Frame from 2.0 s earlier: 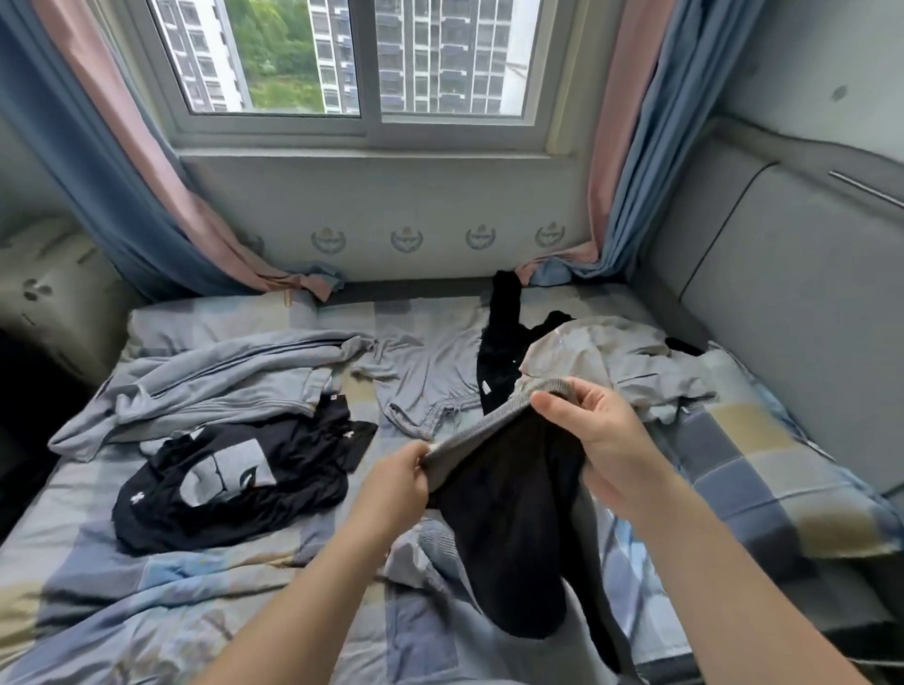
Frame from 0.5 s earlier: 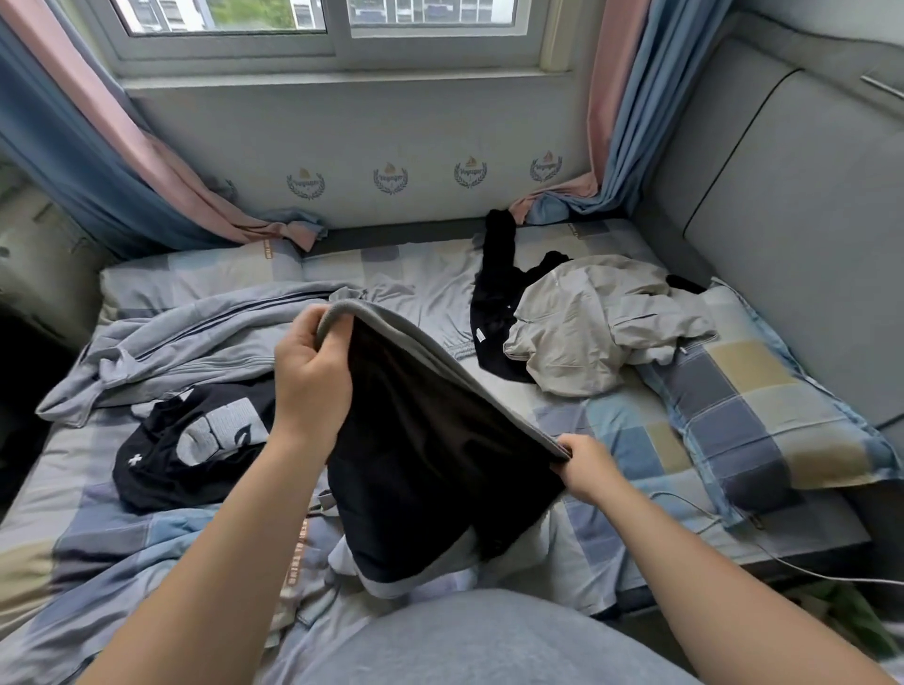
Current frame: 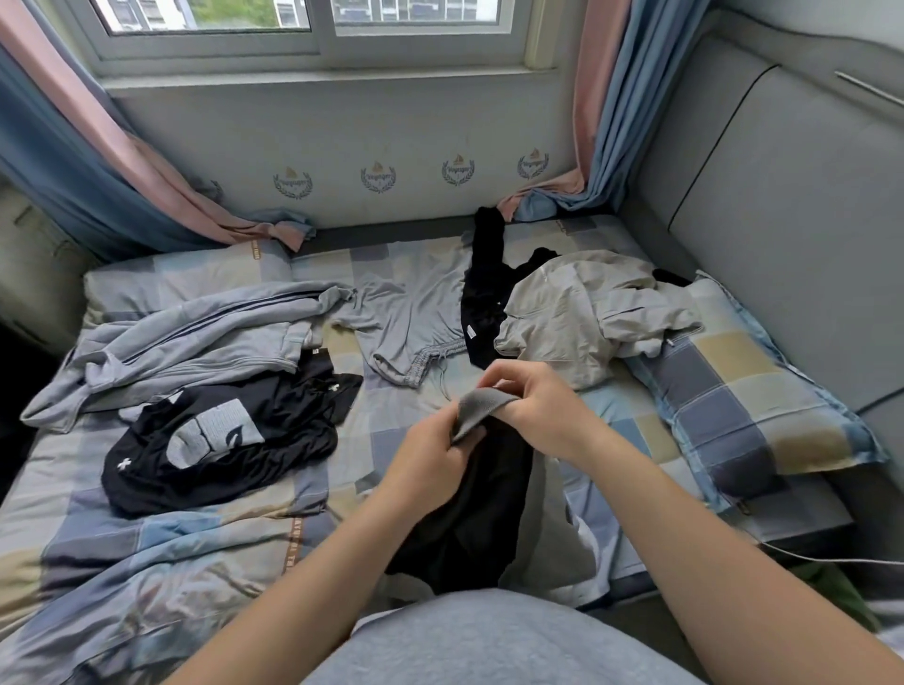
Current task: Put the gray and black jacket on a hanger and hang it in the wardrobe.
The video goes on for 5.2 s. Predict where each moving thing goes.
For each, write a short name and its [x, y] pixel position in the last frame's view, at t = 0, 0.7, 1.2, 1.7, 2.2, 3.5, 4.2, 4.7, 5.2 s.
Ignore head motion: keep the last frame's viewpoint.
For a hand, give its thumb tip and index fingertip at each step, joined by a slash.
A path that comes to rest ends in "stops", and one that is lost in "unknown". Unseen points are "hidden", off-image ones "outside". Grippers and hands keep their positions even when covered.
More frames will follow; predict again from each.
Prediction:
gray and black jacket: [487, 516] [446, 483] [480, 485] [442, 502] [440, 488] [434, 461] [475, 505] [457, 501] [468, 494]
left hand: [477, 432]/[484, 413] [374, 353]/[388, 363] [531, 493]/[503, 459] [432, 401]/[434, 412] [401, 379]/[415, 393] [387, 356]/[397, 373] [451, 421]/[473, 419] [432, 416]/[461, 402] [368, 411]/[393, 394]
right hand: [473, 403]/[478, 404] [563, 467]/[553, 473] [525, 380]/[510, 380] [484, 437]/[480, 398] [522, 466]/[505, 471] [529, 489]/[521, 491] [503, 427]/[505, 418] [489, 506]/[491, 481] [551, 453]/[547, 468]

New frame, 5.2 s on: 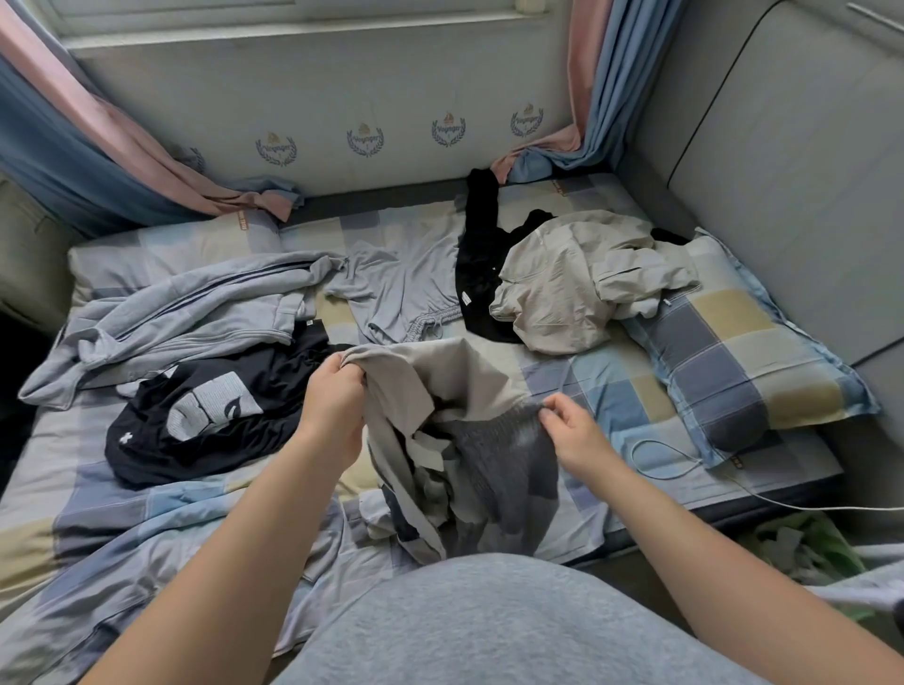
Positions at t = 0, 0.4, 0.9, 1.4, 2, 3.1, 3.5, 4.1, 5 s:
gray and black jacket: [459, 452] [522, 466] [476, 448] [441, 428] [476, 479] [452, 460] [446, 465] [467, 458] [496, 458]
left hand: [357, 374]/[381, 356] [515, 469]/[514, 409] [448, 365]/[468, 374] [403, 318]/[426, 326] [479, 425]/[472, 380] [423, 339]/[434, 366] [447, 353]/[460, 385] [402, 432]/[415, 369] [420, 423]/[432, 421]
right hand: [542, 411]/[538, 425] [523, 346]/[517, 356] [552, 354]/[544, 330] [459, 485]/[469, 423] [495, 357]/[508, 391] [491, 430]/[499, 432] [467, 431]/[467, 407] [495, 410]/[513, 403] [530, 350]/[530, 326]

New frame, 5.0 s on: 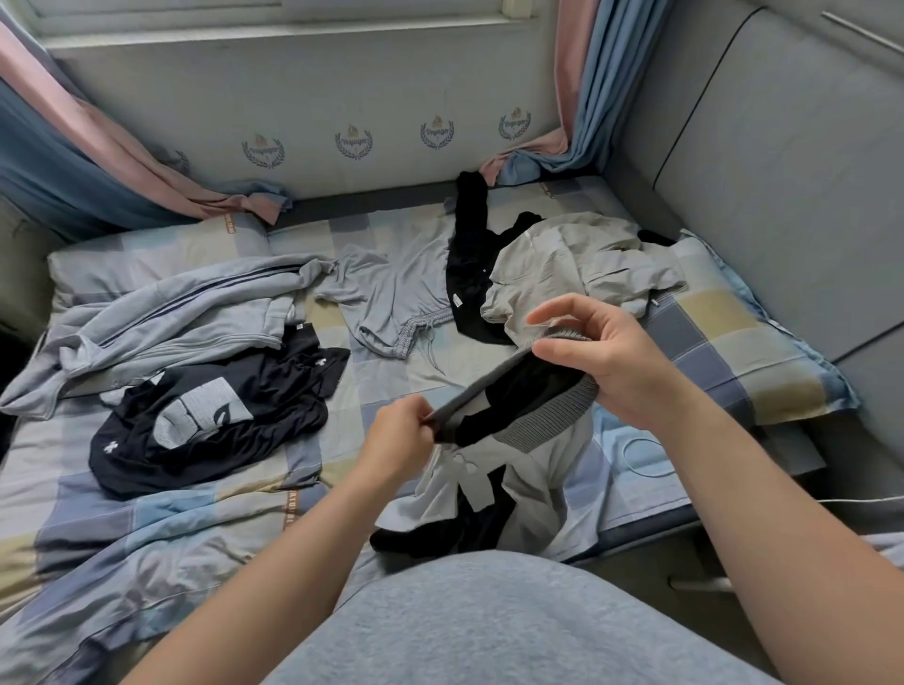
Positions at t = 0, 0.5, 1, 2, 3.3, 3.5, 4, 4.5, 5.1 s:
gray and black jacket: [494, 459] [475, 453] [494, 496] [245, 674] hidden hidden hidden hidden hidden
left hand: [416, 426]/[429, 424] [392, 373]/[402, 383] [483, 434]/[478, 421] [265, 537]/[248, 520] unknown
right hand: [528, 351]/[528, 327] [566, 352]/[557, 363] [521, 393]/[522, 391] [387, 684]/[359, 671] unknown

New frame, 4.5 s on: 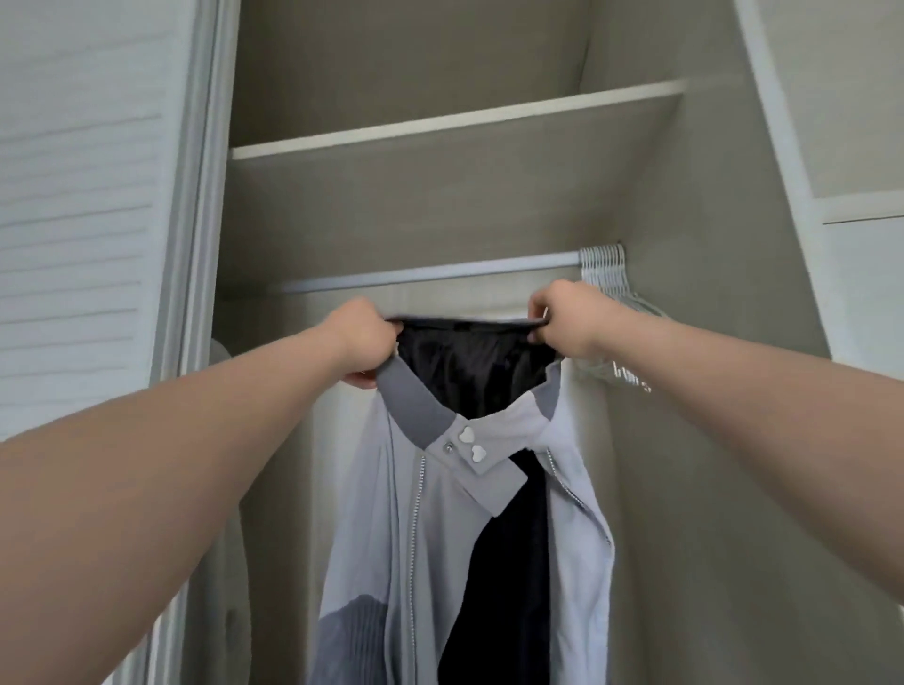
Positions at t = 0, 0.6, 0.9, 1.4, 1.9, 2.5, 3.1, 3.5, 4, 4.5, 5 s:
gray and black jacket: [473, 523] [456, 463] [438, 460] [385, 470] [262, 515] hidden hidden hidden hidden hidden hidden
white wire hanger: hidden hidden [587, 338] [556, 299] [496, 273] [661, 337] hidden hidden hidden hidden hidden
left hand: [395, 322]/[392, 346] [410, 310]/[421, 314] [402, 313]/[415, 317] [349, 280]/[352, 287] [187, 165]/[213, 177] unknown
right hand: [531, 337]/[536, 329] [614, 309]/[610, 299] [623, 300]/[616, 291] [597, 295]/[601, 289] [567, 309]/[571, 305] [719, 38]/[720, 70] unknown

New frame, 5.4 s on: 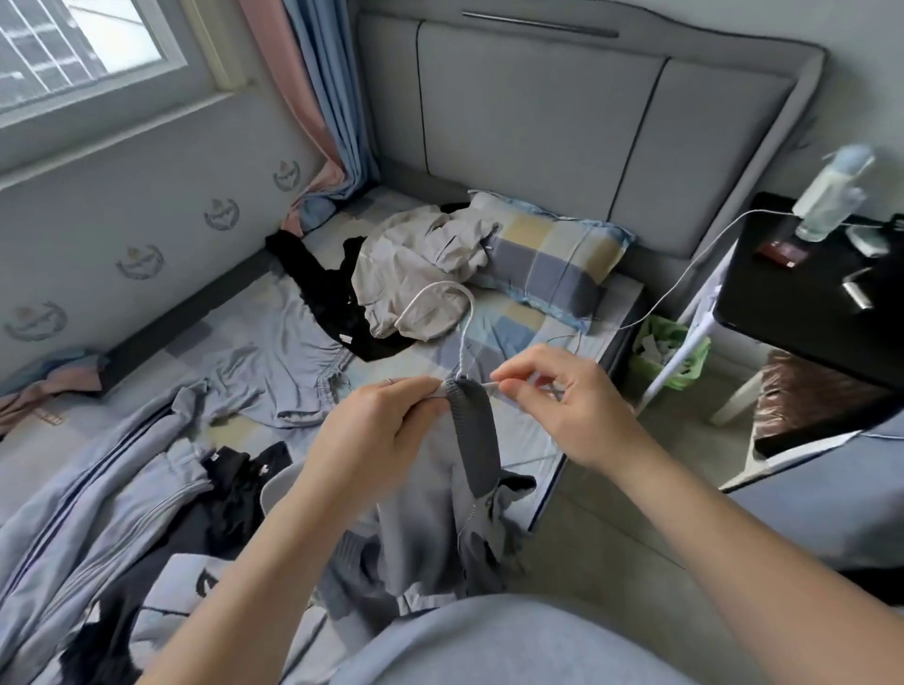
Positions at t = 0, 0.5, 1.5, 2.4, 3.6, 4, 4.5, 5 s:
gray and black jacket: [424, 516] [434, 509] [415, 524] [465, 475] [473, 458] [490, 434] [470, 454] [478, 460]
white wire hanger: [463, 388] [423, 367] [398, 419] [431, 389] [411, 365] [448, 348] [452, 341] [478, 366]
left hand: [440, 394]/[438, 405] [392, 384]/[400, 404] [366, 434]/[362, 452] [409, 399]/[404, 433] [380, 380]/[389, 385] [440, 378]/[446, 388] [419, 349]/[437, 334] [390, 322]/[398, 340]
right hand: [505, 381]/[497, 382] [449, 439]/[449, 438] [547, 434]/[555, 441] [489, 446]/[474, 432] [602, 307]/[587, 320] [553, 332]/[539, 343] [539, 341]/[534, 304] [556, 349]/[568, 380]

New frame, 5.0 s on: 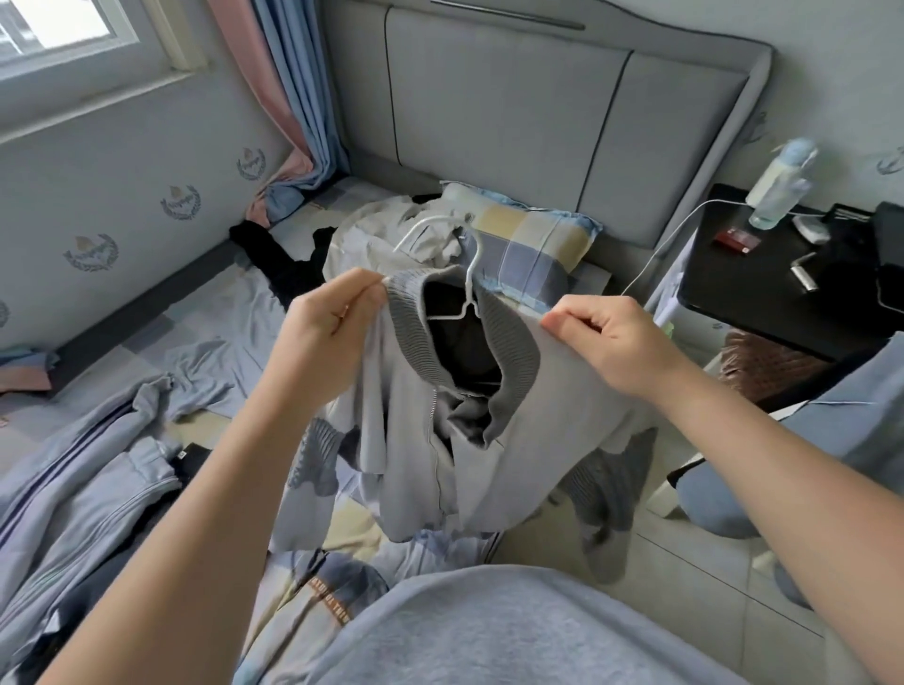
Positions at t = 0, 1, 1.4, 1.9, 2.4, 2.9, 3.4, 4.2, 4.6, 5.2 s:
gray and black jacket: [466, 424] [472, 435] [455, 404] [472, 398] [489, 421] [493, 439] [524, 458] [860, 547] outside outside
white wire hanger: [463, 332] [507, 325] [446, 291] [470, 305] [558, 340] [557, 371] [572, 388] outside outside outside
left hand: [375, 290]/[384, 307] [436, 308]/[424, 330] [375, 277]/[365, 305] [397, 287]/[373, 330] [414, 362]/[401, 309] [313, 297]/[335, 287] [474, 371]/[485, 353] [839, 399]/[785, 419] outside outside
right hand: [539, 314]/[550, 345] [548, 331]/[547, 332] [617, 352]/[610, 350] [658, 268]/[642, 271] [572, 323]/[573, 345] [582, 367]/[566, 377] [594, 381]/[572, 381] outside outside unknown

